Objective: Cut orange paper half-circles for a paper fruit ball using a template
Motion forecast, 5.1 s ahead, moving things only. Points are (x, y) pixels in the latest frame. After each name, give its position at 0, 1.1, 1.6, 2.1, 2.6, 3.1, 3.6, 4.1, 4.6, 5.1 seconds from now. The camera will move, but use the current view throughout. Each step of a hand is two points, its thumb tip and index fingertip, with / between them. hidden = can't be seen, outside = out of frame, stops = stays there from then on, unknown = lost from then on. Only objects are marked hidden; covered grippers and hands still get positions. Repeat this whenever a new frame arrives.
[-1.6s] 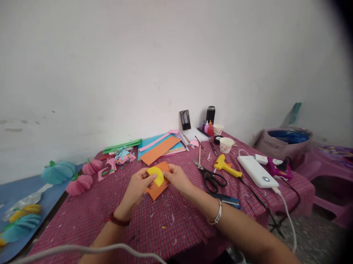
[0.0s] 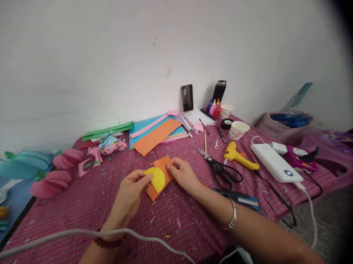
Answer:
yellow half-circle paper template: (157, 177) (159, 180) (160, 180) (160, 183) (161, 178) (161, 181) (161, 187) (161, 179) (163, 177) (165, 179)
folded orange paper piece: (163, 172) (161, 177) (160, 177) (160, 180) (162, 175) (163, 176) (160, 184) (161, 181) (165, 183) (167, 182)
left hand: (154, 175)/(149, 178) (157, 178)/(153, 186) (158, 177)/(151, 186) (157, 179)/(151, 187) (163, 187)/(156, 193) (162, 184)/(158, 188) (157, 187)/(155, 193) (157, 184)/(155, 189) (156, 180)/(160, 173) (162, 181)/(160, 188)
right hand: (166, 166)/(168, 169) (160, 175)/(164, 176) (159, 175)/(163, 177) (160, 174)/(162, 177) (162, 177)/(160, 174) (162, 179)/(159, 175) (161, 182)/(162, 183) (168, 172)/(171, 172) (167, 168)/(171, 170) (166, 171)/(169, 173)

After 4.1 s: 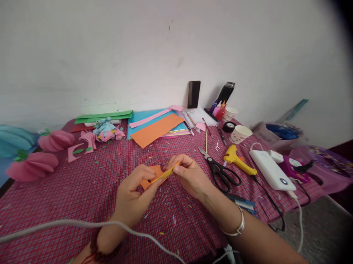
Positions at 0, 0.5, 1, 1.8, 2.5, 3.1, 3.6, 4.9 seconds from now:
yellow half-circle paper template: (164, 175) (165, 172) (167, 175) (164, 174) (165, 176) (168, 177) (172, 194) (177, 194)
folded orange paper piece: (164, 177) (167, 179) (169, 178) (163, 169) (166, 178) (169, 180) (166, 180) (180, 188)
left hand: (159, 179)/(157, 184) (158, 175)/(163, 168) (163, 176)/(160, 184) (160, 178)/(159, 186) (161, 179)/(158, 188) (164, 180)/(162, 188) (171, 189)/(170, 199) (173, 196)/(171, 208)
right hand: (174, 169)/(175, 168) (171, 164)/(173, 167) (168, 167)/(171, 169) (167, 170)/(170, 168) (170, 169)/(172, 174) (171, 168)/(174, 173) (168, 181)/(166, 180) (187, 177)/(178, 185)

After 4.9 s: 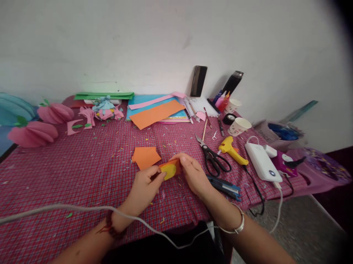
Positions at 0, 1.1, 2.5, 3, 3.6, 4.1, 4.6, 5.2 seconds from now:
yellow half-circle paper template: (169, 171) (166, 174) (163, 174) (164, 173) (165, 178) (164, 173) (154, 159) (167, 166)
folded orange paper piece: (172, 166) (168, 167) (166, 171) (168, 169) (167, 171) (167, 168) (158, 157) (168, 166)
left hand: (165, 173)/(162, 183) (163, 172)/(160, 182) (159, 169)/(153, 181) (160, 169)/(154, 181) (157, 169)/(153, 179) (165, 172)/(158, 183) (152, 161)/(146, 171) (162, 173)/(161, 182)
right hand: (179, 157)/(170, 163) (169, 167)/(173, 171) (166, 171)/(173, 176) (167, 171)/(165, 164) (163, 184)/(162, 178) (168, 176)/(164, 175) (172, 163)/(169, 166) (158, 180)/(156, 159)

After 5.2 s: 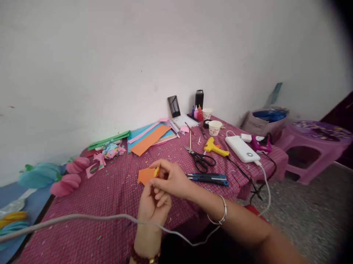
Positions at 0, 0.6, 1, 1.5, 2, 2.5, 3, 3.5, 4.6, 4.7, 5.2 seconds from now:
yellow half-circle paper template: (157, 172) (159, 177) (151, 187) (151, 191) (152, 191) (148, 194) (150, 199) (156, 200) (156, 204) stops
folded orange paper piece: (158, 172) (161, 175) (148, 184) (148, 185) (149, 187) (149, 192) (148, 194) (156, 193) (158, 195) (157, 196) (154, 198)
left hand: (157, 180)/(154, 183) (160, 181)/(158, 188) (152, 192)/(152, 192) (150, 196)/(150, 196) (154, 194)/(154, 190) unknown
right hand: (151, 182)/(148, 169) (159, 182)/(158, 176) (158, 189)/(159, 172) (152, 197)/(155, 196) (153, 198)/(159, 202) (154, 202)/(157, 207) (158, 207)/(163, 212) (155, 205)/(153, 197) (158, 205)/(156, 199) (157, 207)/(154, 201) (152, 209)/(151, 201)

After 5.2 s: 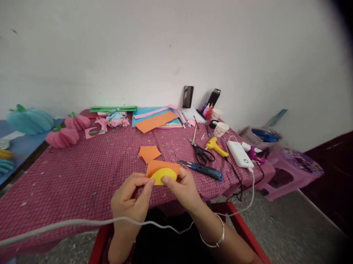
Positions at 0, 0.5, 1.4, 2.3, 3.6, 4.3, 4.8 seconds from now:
yellow half-circle paper template: (163, 176) (165, 176) (166, 173) (166, 174) (165, 173) (162, 171) (151, 159)
folded orange paper piece: (163, 169) (163, 168) (167, 166) (164, 168) (167, 167) (164, 166) (152, 154)
left hand: (151, 181)/(152, 184) (151, 181)/(150, 182) (149, 173)/(149, 173) (155, 173)/(149, 174) (172, 176)/(165, 174) (165, 174)/(159, 174) (152, 162)/(149, 161)
right hand: (162, 178)/(159, 172) (171, 176)/(171, 175) (174, 170)/(177, 177) (172, 170)/(177, 176) (176, 173)/(181, 154) (174, 170)/(175, 173) (202, 157)/(204, 152)

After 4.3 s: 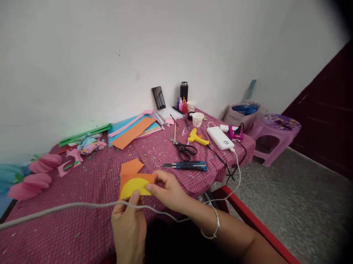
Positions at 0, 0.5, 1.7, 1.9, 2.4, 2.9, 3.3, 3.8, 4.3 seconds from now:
yellow half-circle paper template: (136, 188) (125, 179) (123, 171) (125, 171) (126, 170) (128, 170) (128, 170) (129, 170) (131, 168)
folded orange paper piece: (136, 182) (125, 173) (119, 167) (121, 166) (123, 166) (125, 166) (125, 166) (126, 166) (128, 164)
black-handled scissors: (182, 148) (179, 147) (155, 188) (155, 187) (156, 185) stops
left hand: (140, 190)/(135, 192) (127, 181)/(123, 181) (125, 173)/(124, 173) (127, 172)/(125, 173) (130, 171)/(126, 171) (131, 171)/(128, 171) (131, 172)/(128, 172) (131, 171)/(128, 171) (135, 171)/(134, 172)
right hand: (146, 183)/(151, 185) (184, 154)/(183, 149) (162, 211)/(149, 183) (162, 209)/(150, 183) (160, 206)/(151, 183) (161, 205)/(152, 183) (158, 205)/(152, 182) (158, 203)/(153, 184) (162, 204)/(153, 183)

